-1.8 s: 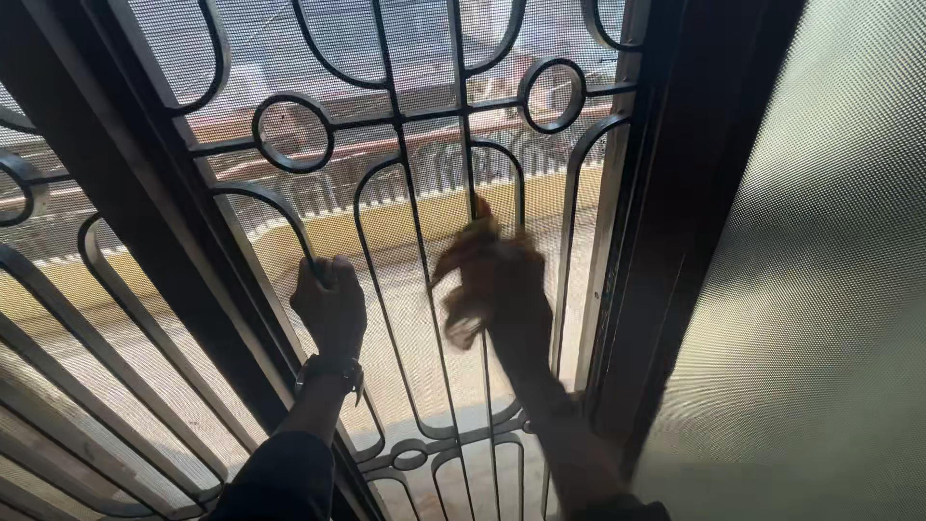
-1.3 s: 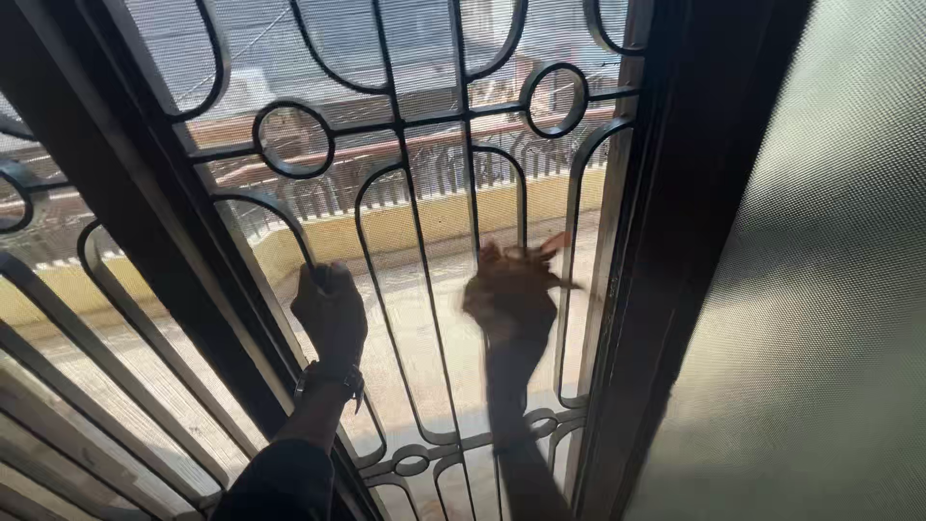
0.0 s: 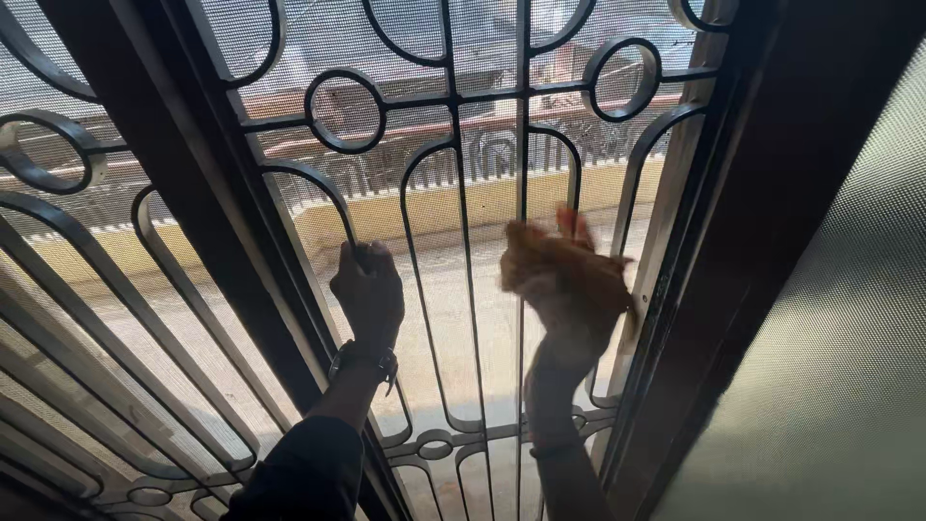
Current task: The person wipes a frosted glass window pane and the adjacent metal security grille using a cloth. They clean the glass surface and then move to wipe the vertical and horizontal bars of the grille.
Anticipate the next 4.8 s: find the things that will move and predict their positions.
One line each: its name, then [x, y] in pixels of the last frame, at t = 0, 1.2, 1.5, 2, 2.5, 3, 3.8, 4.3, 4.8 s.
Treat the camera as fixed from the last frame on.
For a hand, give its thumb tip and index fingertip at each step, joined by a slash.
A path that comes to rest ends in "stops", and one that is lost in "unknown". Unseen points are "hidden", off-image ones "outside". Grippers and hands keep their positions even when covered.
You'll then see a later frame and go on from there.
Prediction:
orange cleaning cloth: [566, 272] [504, 307] [553, 279] [567, 278] [578, 280] [593, 276] [573, 235] [606, 236] [587, 230]
right hand: [558, 316]/[562, 298] [507, 320]/[505, 300] [501, 300]/[506, 279] [526, 307]/[527, 305] [549, 303]/[550, 287] [573, 302]/[563, 288] [560, 253]/[587, 231] [560, 264]/[570, 252] [553, 229]/[563, 213]

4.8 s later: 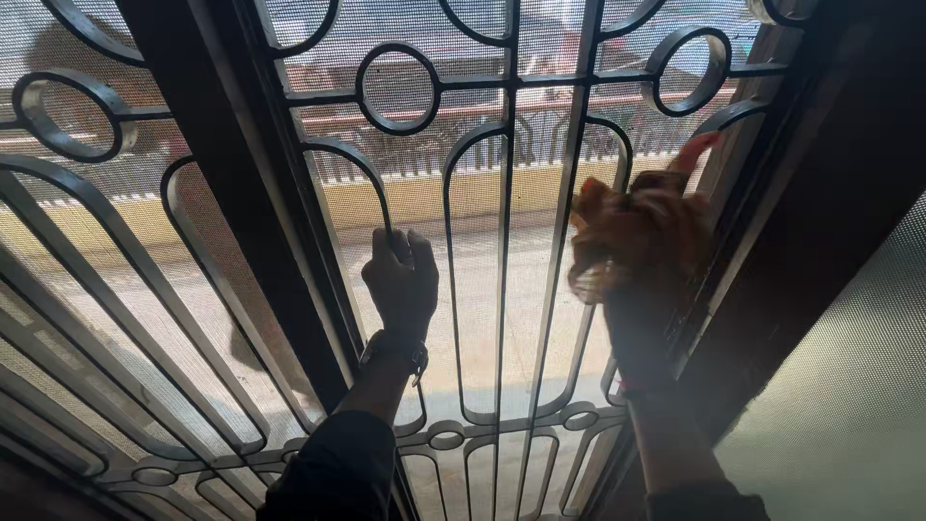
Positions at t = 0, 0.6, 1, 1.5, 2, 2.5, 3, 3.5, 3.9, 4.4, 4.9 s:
orange cleaning cloth: [637, 229] [615, 220] [629, 195] [641, 232] [622, 246] [633, 258] [554, 300] [558, 315] [624, 270] [529, 293] [551, 293]
right hand: [602, 226]/[611, 210] [598, 233]/[600, 215] [609, 199]/[606, 202] [593, 217]/[608, 225] [584, 236]/[601, 234] [594, 245]/[610, 236] [548, 296]/[551, 272] [546, 291]/[525, 275] [576, 269]/[570, 260] [515, 313]/[521, 283] [540, 312]/[550, 291]

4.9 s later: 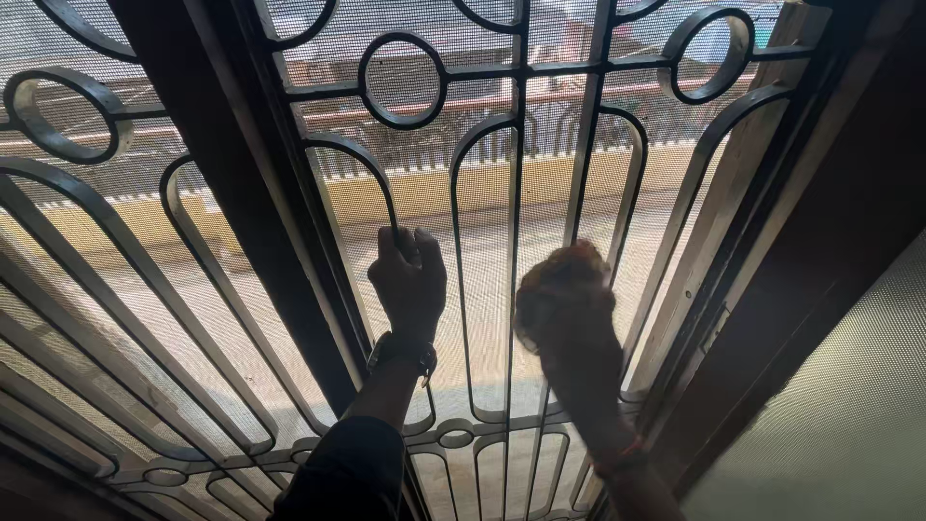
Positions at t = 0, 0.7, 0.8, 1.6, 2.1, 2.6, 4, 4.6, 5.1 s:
orange cleaning cloth: [561, 291] [599, 287] [547, 320] [538, 255] [527, 259] [519, 291] [513, 310] [524, 267] [531, 282]
right hand: [551, 310]/[560, 289] [565, 306]/[552, 290] [534, 324]/[523, 309] [552, 281]/[533, 248] [510, 281]/[518, 249] [497, 291]/[511, 259] [508, 303]/[503, 290] [536, 290]/[532, 257] [557, 306]/[551, 275]

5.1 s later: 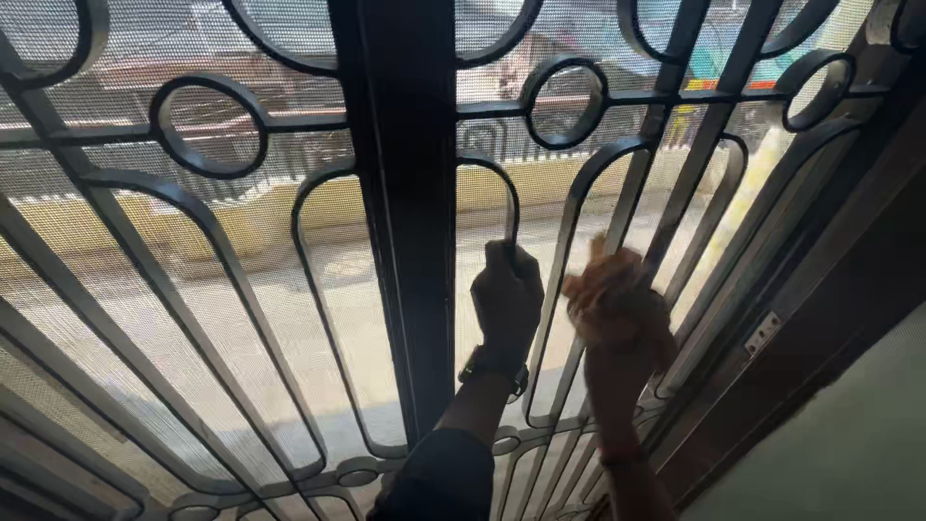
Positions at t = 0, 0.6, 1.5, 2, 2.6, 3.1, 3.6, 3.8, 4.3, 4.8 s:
orange cleaning cloth: [615, 292] [632, 267] [595, 323] [607, 322] [613, 303] [605, 312] [581, 319] [670, 300] [599, 315] [588, 329]
right hand: [647, 315]/[634, 285] [646, 292]/[650, 268] [591, 332]/[607, 310] [613, 319]/[603, 296] [633, 297]/[608, 276] [601, 327]/[607, 311] [583, 327]/[580, 312] [598, 314]/[603, 313] [600, 321]/[595, 318] [614, 334]/[603, 316]

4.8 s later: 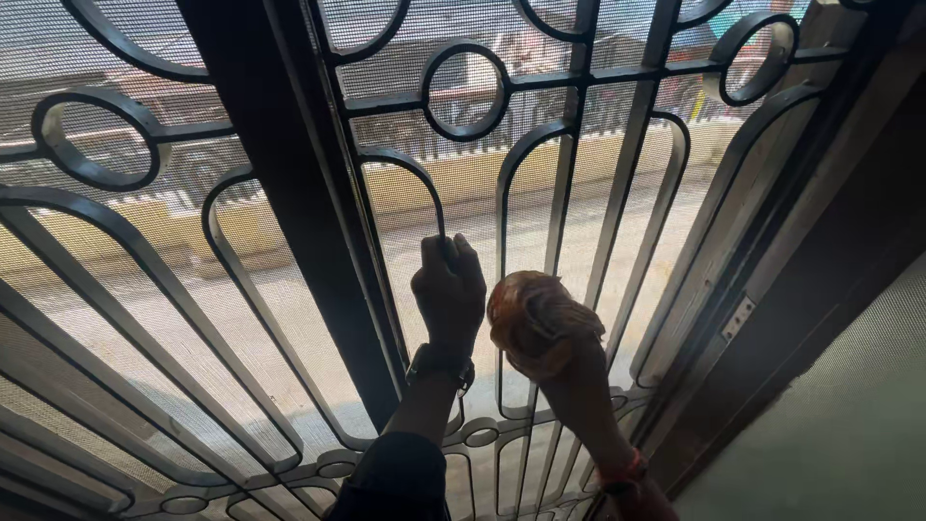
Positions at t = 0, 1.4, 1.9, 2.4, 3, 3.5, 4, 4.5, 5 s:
orange cleaning cloth: [541, 320] [715, 280] [663, 276] [550, 316] [535, 333] [541, 337] [529, 313] [529, 320] [584, 294]
right hand: [567, 324]/[556, 306] [695, 311]/[688, 295] [631, 318]/[622, 307] [582, 317]/[568, 316] [557, 340]/[562, 313] [578, 343]/[563, 300] [505, 326]/[524, 299] [509, 336]/[523, 310] [602, 311]/[588, 285]

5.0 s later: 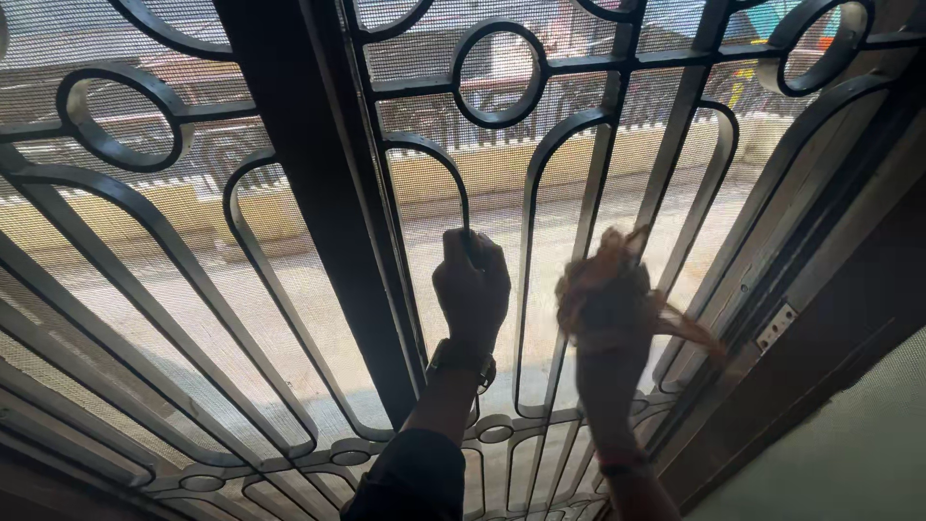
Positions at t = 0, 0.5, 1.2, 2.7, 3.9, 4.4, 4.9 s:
orange cleaning cloth: [611, 294] [589, 293] [590, 323] [605, 269] [780, 281] [733, 260] [683, 237]
right hand: [629, 312]/[615, 284] [597, 305]/[592, 273] [595, 339]/[600, 315] [581, 305]/[615, 285] [742, 295]/[777, 280] [709, 283]/[732, 257] [693, 297]/[688, 269]

